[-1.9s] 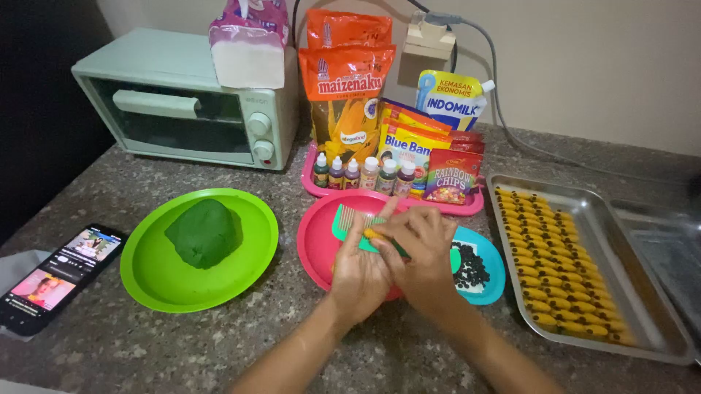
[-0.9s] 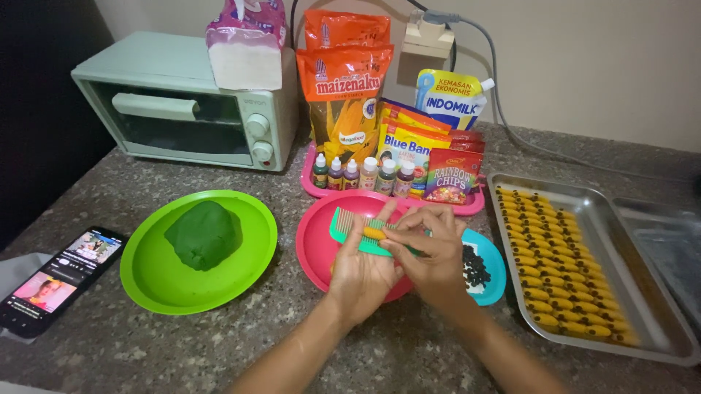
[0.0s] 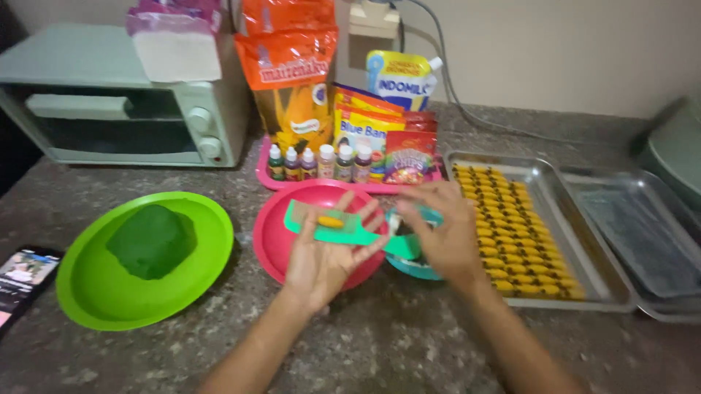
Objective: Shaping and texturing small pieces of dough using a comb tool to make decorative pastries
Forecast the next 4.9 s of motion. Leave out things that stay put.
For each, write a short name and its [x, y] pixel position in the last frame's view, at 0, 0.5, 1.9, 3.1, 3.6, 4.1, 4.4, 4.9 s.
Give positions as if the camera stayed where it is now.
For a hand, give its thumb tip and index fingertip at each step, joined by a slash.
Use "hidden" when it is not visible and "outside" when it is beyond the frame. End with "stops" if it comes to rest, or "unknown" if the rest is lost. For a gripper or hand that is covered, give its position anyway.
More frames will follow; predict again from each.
left hand: [311, 204]/[355, 190] [303, 205]/[349, 192] [293, 203]/[340, 188] [313, 205]/[354, 195] [323, 205]/[354, 200] [321, 204]/[363, 198] [318, 208]/[355, 198] [308, 205]/[347, 195]
right hand: [398, 209]/[398, 189] [439, 234]/[436, 230] [458, 238]/[449, 242] [408, 214]/[409, 208] [333, 217]/[333, 216] [332, 225]/[332, 219] [372, 208]/[369, 195] [451, 233]/[451, 236]

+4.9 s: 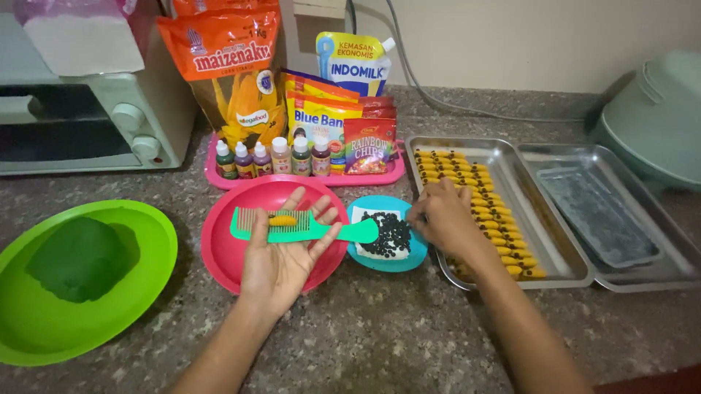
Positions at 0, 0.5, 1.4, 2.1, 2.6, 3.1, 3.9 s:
small yellow dough piece: [283, 220] [282, 221] [287, 220] [288, 218] [292, 223] [292, 224] [376, 190]
left hand: [259, 205]/[303, 190] [256, 206]/[302, 191] [263, 204]/[307, 188] [268, 202]/[313, 200] [272, 208]/[312, 203] [266, 205]/[322, 200] [265, 207]/[322, 189]
right hand: [416, 221]/[417, 224] [415, 230]/[418, 226] [351, 210]/[355, 208] [275, 232]/[283, 236] [283, 230]/[280, 218] [285, 234]/[281, 210] [375, 195]/[380, 184]

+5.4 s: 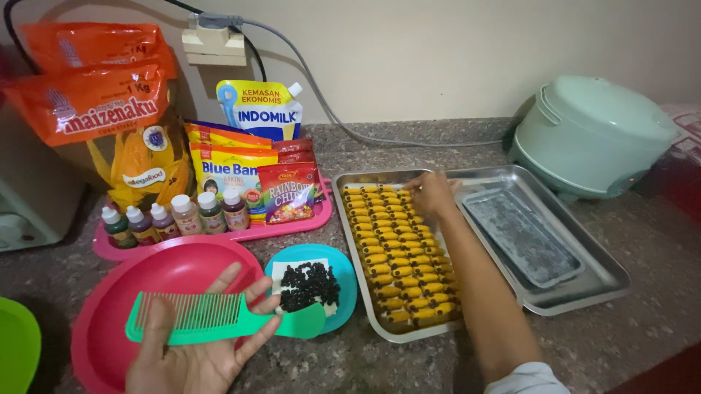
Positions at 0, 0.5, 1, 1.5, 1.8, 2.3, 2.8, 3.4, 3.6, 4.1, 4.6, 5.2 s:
green plastic comb: [225, 321] [221, 319] [187, 306] [122, 285] [138, 286] [140, 282] [138, 279] [130, 279] [131, 279] [128, 286] [135, 281] [133, 281]
small yellow dough piece: hidden hidden hidden hidden hidden hidden [180, 368] [178, 347] [149, 320] [107, 331] [122, 319] [119, 319]
left hand: [162, 295]/[242, 269] [155, 294]/[238, 266] [110, 288]/[196, 254] [20, 293]/[102, 246] [48, 290]/[123, 247] [53, 282]/[123, 243] [50, 280]/[121, 240] [41, 282]/[110, 239] [42, 283]/[113, 240] [60, 281]/[111, 241] stops
right hand: [417, 192]/[403, 193] [419, 193]/[415, 194] [420, 174]/[419, 178] [219, 354]/[221, 335] outside/[159, 348] outside/[160, 359] outside/[168, 367] [175, 377]/[183, 346] [183, 368]/[149, 322] [160, 350]/[98, 358] [137, 392]/[145, 360] [164, 352]/[164, 334]

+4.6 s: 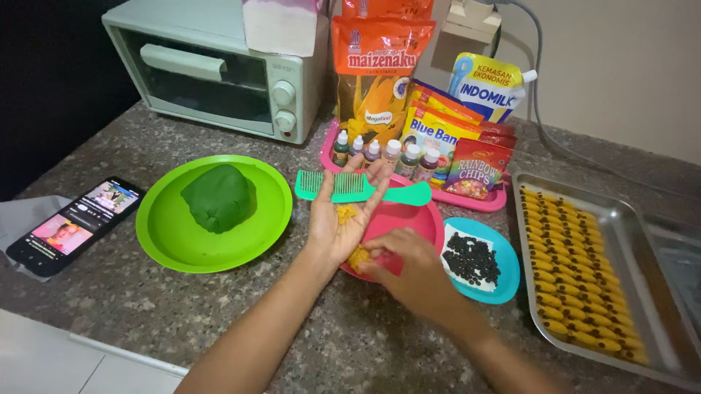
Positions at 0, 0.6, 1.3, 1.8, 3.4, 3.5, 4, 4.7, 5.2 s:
green plastic comb: [363, 190] [364, 189] [376, 194] [384, 203] [363, 207] [366, 204] [385, 214] [388, 213] [379, 208]
small yellow dough piece: [346, 213] [346, 212] [356, 219] [367, 235] [367, 237] [369, 240] [375, 246] hidden hidden
left hand: [327, 168]/[360, 155] [328, 167]/[361, 153] [339, 169]/[376, 157] [347, 164]/[381, 152] [328, 173]/[375, 160] [332, 173]/[377, 160] [334, 171]/[383, 162] [327, 177]/[381, 155] [331, 184]/[378, 176]
right hand: [357, 267]/[365, 248] [376, 249]/[378, 236] [365, 238]/[366, 235] [339, 165]/[337, 116] [349, 180]/[349, 138] [355, 176]/[354, 134] [354, 176]/[355, 133] [347, 175]/[347, 131] [338, 204]/[344, 158]

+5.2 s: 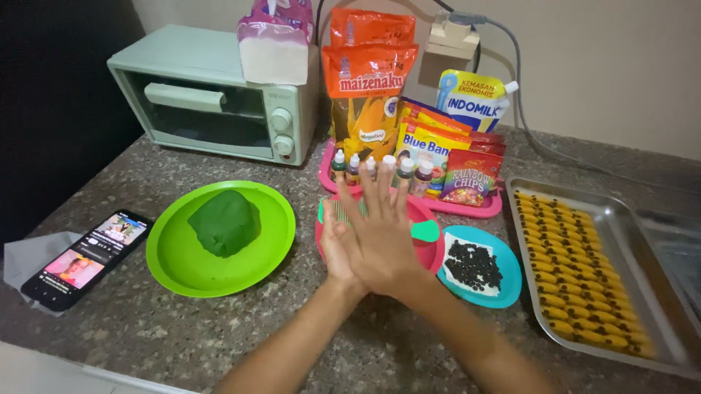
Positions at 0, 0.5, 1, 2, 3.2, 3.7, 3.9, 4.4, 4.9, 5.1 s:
green plastic comb: [378, 222] [379, 225] [385, 228] [390, 232] stops
left hand: [330, 202]/[374, 192] [332, 199]/[378, 185] [334, 203]/[379, 188] [364, 203]/[395, 197] stops
right hand: [338, 221]/[341, 176] [350, 210]/[358, 169] [345, 221]/[350, 182] [406, 158]/[403, 141] [458, 232]/[446, 233] [502, 266]/[495, 261] [488, 276]/[484, 273] [487, 289]/[487, 289] [487, 288]/[491, 293] [494, 277]/[495, 281]

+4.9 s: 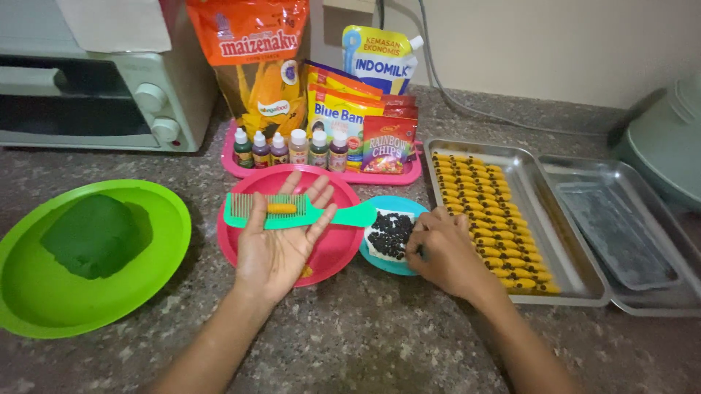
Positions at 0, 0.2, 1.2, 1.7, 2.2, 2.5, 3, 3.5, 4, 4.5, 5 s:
left hand: [256, 190]/[298, 171] [259, 190]/[300, 171] [273, 192]/[303, 188] [277, 192]/[309, 181] [255, 190]/[295, 173] [255, 191]/[296, 172] [256, 191]/[296, 173] [261, 190]/[304, 176] [272, 190]/[307, 188] [266, 189]/[304, 179] [264, 189]/[304, 177]
right hand: [411, 255]/[414, 259] [413, 244]/[415, 248] [285, 207]/[289, 205] [298, 209]/[294, 207] [411, 248]/[405, 251] [407, 260]/[408, 258] [403, 260]/[409, 259] [329, 231]/[335, 226] [281, 220]/[284, 216] [285, 217]/[280, 202] [289, 218]/[281, 198]

